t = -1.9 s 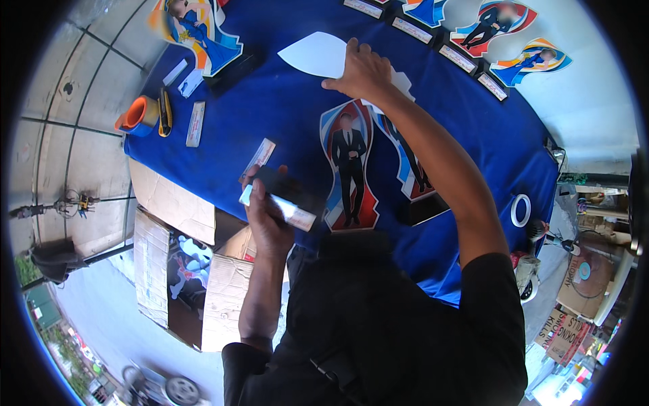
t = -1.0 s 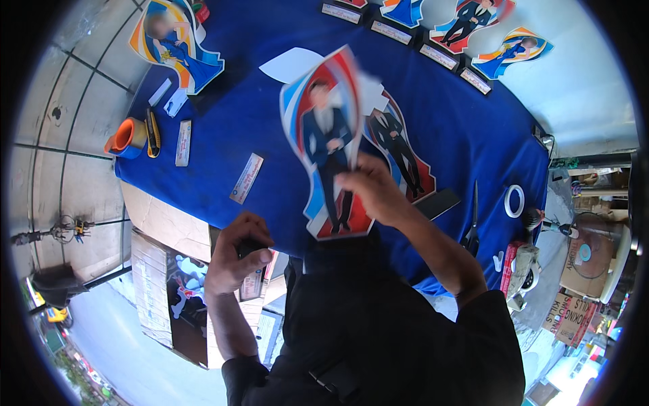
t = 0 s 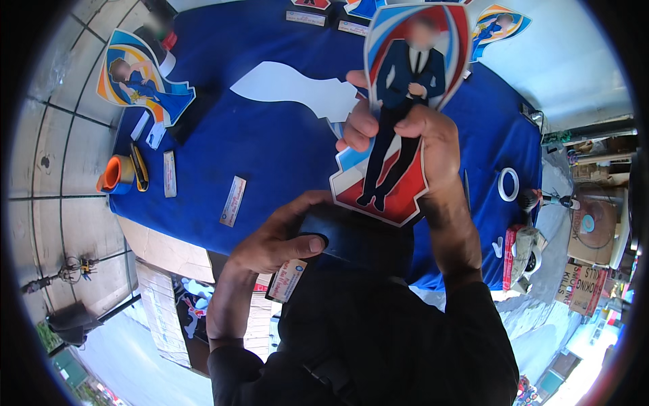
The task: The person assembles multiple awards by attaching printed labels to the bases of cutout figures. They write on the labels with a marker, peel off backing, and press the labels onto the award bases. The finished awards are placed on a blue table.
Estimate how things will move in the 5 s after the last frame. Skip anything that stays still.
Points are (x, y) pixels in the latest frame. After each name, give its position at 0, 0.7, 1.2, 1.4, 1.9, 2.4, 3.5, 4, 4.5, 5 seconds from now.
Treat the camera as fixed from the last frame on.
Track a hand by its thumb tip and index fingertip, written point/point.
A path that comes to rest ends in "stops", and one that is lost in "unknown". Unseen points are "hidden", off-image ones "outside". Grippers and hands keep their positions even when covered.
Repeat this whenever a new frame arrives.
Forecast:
cutout of man in suit: (401, 110) (381, 84) (391, 76) (399, 83) (437, 73) (451, 87) (490, 106) (446, 96) (485, 138) (550, 95)
black award base with label: (291, 279) (286, 270) (277, 267) (277, 269) (288, 255) (293, 276) (296, 282) (312, 220) stops
plain black award base: (355, 239) (345, 228) (326, 231) (324, 234) (292, 177) (318, 215) (319, 213) (354, 208) (357, 247) (302, 145)
left hand: (321, 243)/(333, 198) (299, 222)/(313, 172) (284, 220)/(303, 167) (280, 222)/(302, 167) (271, 198)/(319, 164) (311, 229)/(322, 182) (306, 247)/(336, 193) (299, 167)/(291, 140) (362, 264)/(366, 217) (305, 165)/(286, 127)
right hand: (412, 125)/(352, 76) (393, 90)/(333, 49) (403, 83)/(338, 34) (415, 89)/(345, 31) (430, 105)/(398, 1) (424, 129)/(387, 20) (497, 154)/(451, 4) (434, 151)/(379, 45) (487, 195)/(394, 45) (558, 124)/(524, 26)

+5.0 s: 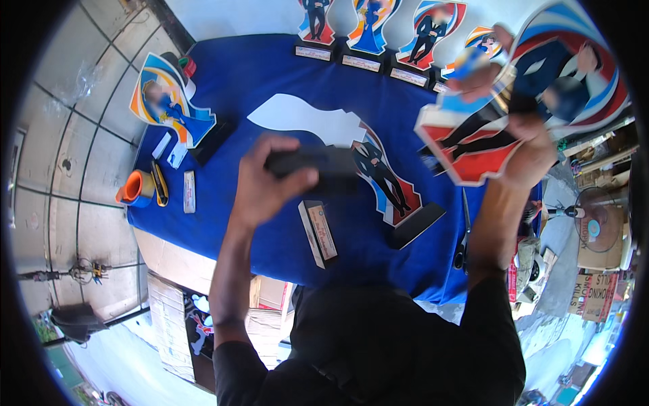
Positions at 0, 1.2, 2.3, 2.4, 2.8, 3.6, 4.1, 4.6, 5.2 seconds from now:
cutout of man in suit: (517, 101) (454, 198) (394, 104) (381, 74) (304, 4) (248, 80) stops
cutout of woman in blue gown, white back: (309, 119) (309, 119) (309, 119) (309, 119) (309, 119) (311, 118) (290, 108) (278, 132) (342, 149)
black award base with label: (319, 233) (318, 232) (299, 187) (290, 161) (297, 85) (293, 71) stops
plain black award base: (312, 168) (295, 156) (295, 156) (295, 156) (295, 156) (303, 167) (314, 188) (305, 197) (304, 203)
left hand: (314, 184)/(298, 152) (312, 214)/(286, 172) (260, 166)/(257, 136) (300, 158)/(249, 123) (255, 151)/(240, 140) (298, 194)/(284, 161) (314, 182)/(279, 147) (307, 184)/(308, 174) (315, 201)/(314, 192)
right hand: (522, 123)/(487, 45) (442, 210)/(465, 127) (361, 135)/(350, 106) (358, 105)/(352, 93) (304, 47)/(311, 57) (317, 134)/(324, 115) (293, 130)/(295, 121) (306, 136)/(299, 113) (341, 167)/(329, 144)

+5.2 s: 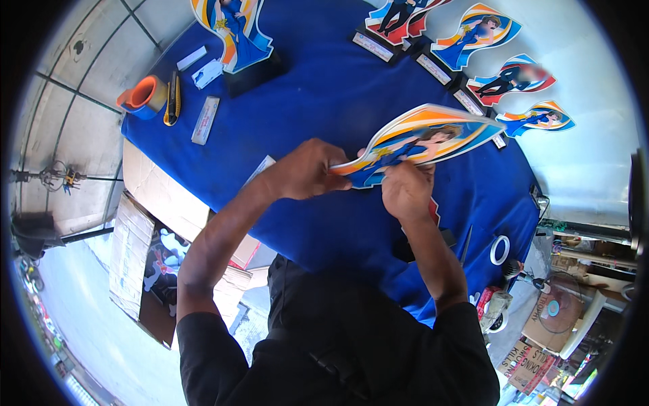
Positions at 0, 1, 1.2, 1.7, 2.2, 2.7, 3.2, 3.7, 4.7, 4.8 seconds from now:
cutout of woman in blue gown, white back: (406, 148) (414, 163) (422, 164) (392, 138) (423, 162) (410, 183) (409, 237) (412, 248) (406, 228) (403, 232)
plain black award base: (347, 189) (347, 189) (347, 189) (347, 189) (347, 189) (343, 179) (299, 192) (304, 213) (275, 220) (275, 212)
left hand: (347, 183)/(347, 174) (338, 181)/(337, 169) (354, 177)/(345, 168) (343, 170)/(345, 157) (352, 173)/(351, 166) (331, 177)/(343, 144) (305, 207)/(296, 142) (288, 182)/(318, 152) (302, 228)/(280, 132) (293, 216)/(279, 129)
right hand: (392, 164)/(396, 137) (381, 172)/(381, 169) (404, 175)/(399, 159) (369, 160)/(371, 161) (398, 171)/(406, 150) (385, 182)/(386, 173) (391, 240)/(383, 217) (415, 239)/(365, 235) (371, 230)/(385, 197) (368, 234)/(379, 199)

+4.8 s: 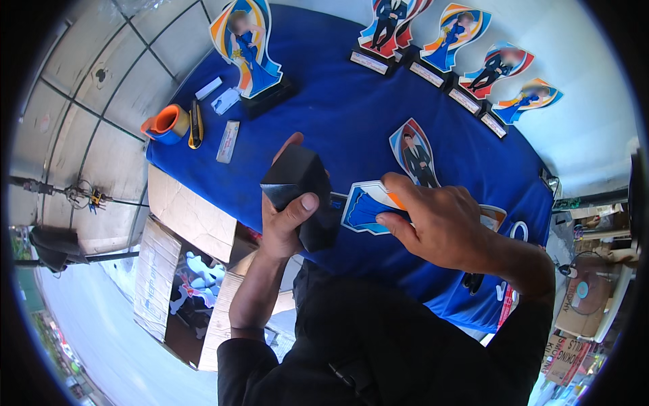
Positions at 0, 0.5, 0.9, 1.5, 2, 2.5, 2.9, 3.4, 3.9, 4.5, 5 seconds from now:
cutout of woman in blue gown, white back: (416, 211) (419, 217) (422, 219) (428, 210) (443, 213) (435, 223) (439, 179) (435, 210) (431, 222) (427, 226) (426, 212)
plain black award base: (301, 195) (307, 196) (307, 193) (320, 195) (328, 191) (310, 196) (371, 237) (305, 201) (295, 205) (312, 207) (314, 192)
left hand: (317, 199)/(298, 138) (309, 192)/(308, 136) (330, 207)/(308, 131) (344, 208)/(318, 131) (348, 219)/(322, 127) (316, 205)/(303, 122) (362, 232)/(344, 151) (272, 201)/(289, 128) (282, 213)/(267, 133) (330, 221)/(299, 130) (340, 217)/(301, 124)
right hand: (385, 219)/(390, 185) (382, 224)/(384, 188) (380, 226)/(381, 193) (388, 214)/(385, 189) (407, 213)/(404, 187) (384, 229)/(380, 188) (400, 157)/(412, 105) (394, 215)/(403, 170) (383, 228)/(396, 196) (380, 228)/(381, 199) (377, 219)/(382, 194)

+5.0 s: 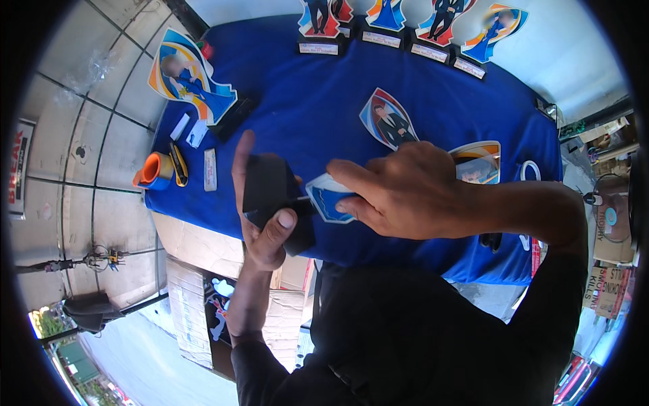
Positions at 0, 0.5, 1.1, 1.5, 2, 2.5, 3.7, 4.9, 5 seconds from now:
cutout of woman in blue gown, white back: (401, 186) (411, 174) (406, 172) (417, 169) (415, 162) (413, 159) (417, 159) (431, 162) (428, 165)
plain black award base: (276, 200) (289, 195) (277, 198) (295, 199) (296, 183) (300, 182) (305, 185) (314, 213) (315, 213)
left hand: (297, 219)/(250, 138) (307, 218)/(257, 128) (288, 214)/(234, 130) (301, 213)/(248, 126) (305, 200)/(241, 120) (303, 191)/(247, 121) (295, 200)/(248, 128) (316, 221)/(266, 146) (316, 228)/(266, 151)
right hand: (350, 207)/(347, 180) (356, 204)/(346, 174) (345, 199)/(349, 172) (356, 194)/(353, 169) (356, 183)/(354, 160) (358, 178)/(362, 155) (357, 187)/(369, 163) (359, 206)/(372, 179) (358, 206)/(372, 180)

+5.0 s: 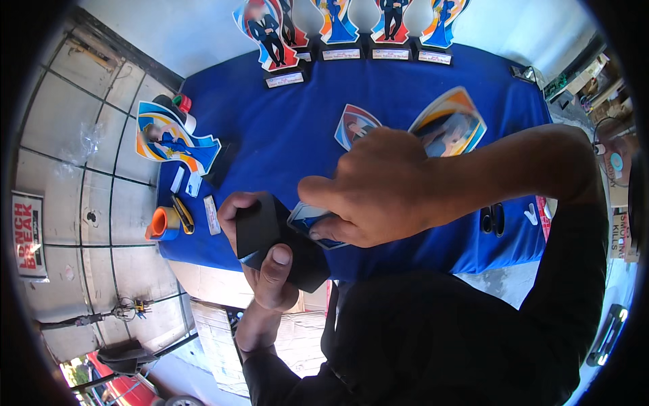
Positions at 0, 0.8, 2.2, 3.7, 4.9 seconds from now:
cutout of woman in blue gown, white back: (388, 171) (362, 104) (312, 172) (342, 189) (332, 173)
plain black award base: (280, 242) (299, 218) (337, 250) stops
left hand: (282, 253)/(240, 193) (269, 224)/(254, 189) (275, 196)/(290, 182) (367, 211)/(257, 188) (352, 191)/(246, 173)
right hand: (329, 225)/(337, 198) (315, 190)/(307, 167) (310, 223)/(289, 196) (325, 232)/(305, 205) (317, 218)/(300, 207)

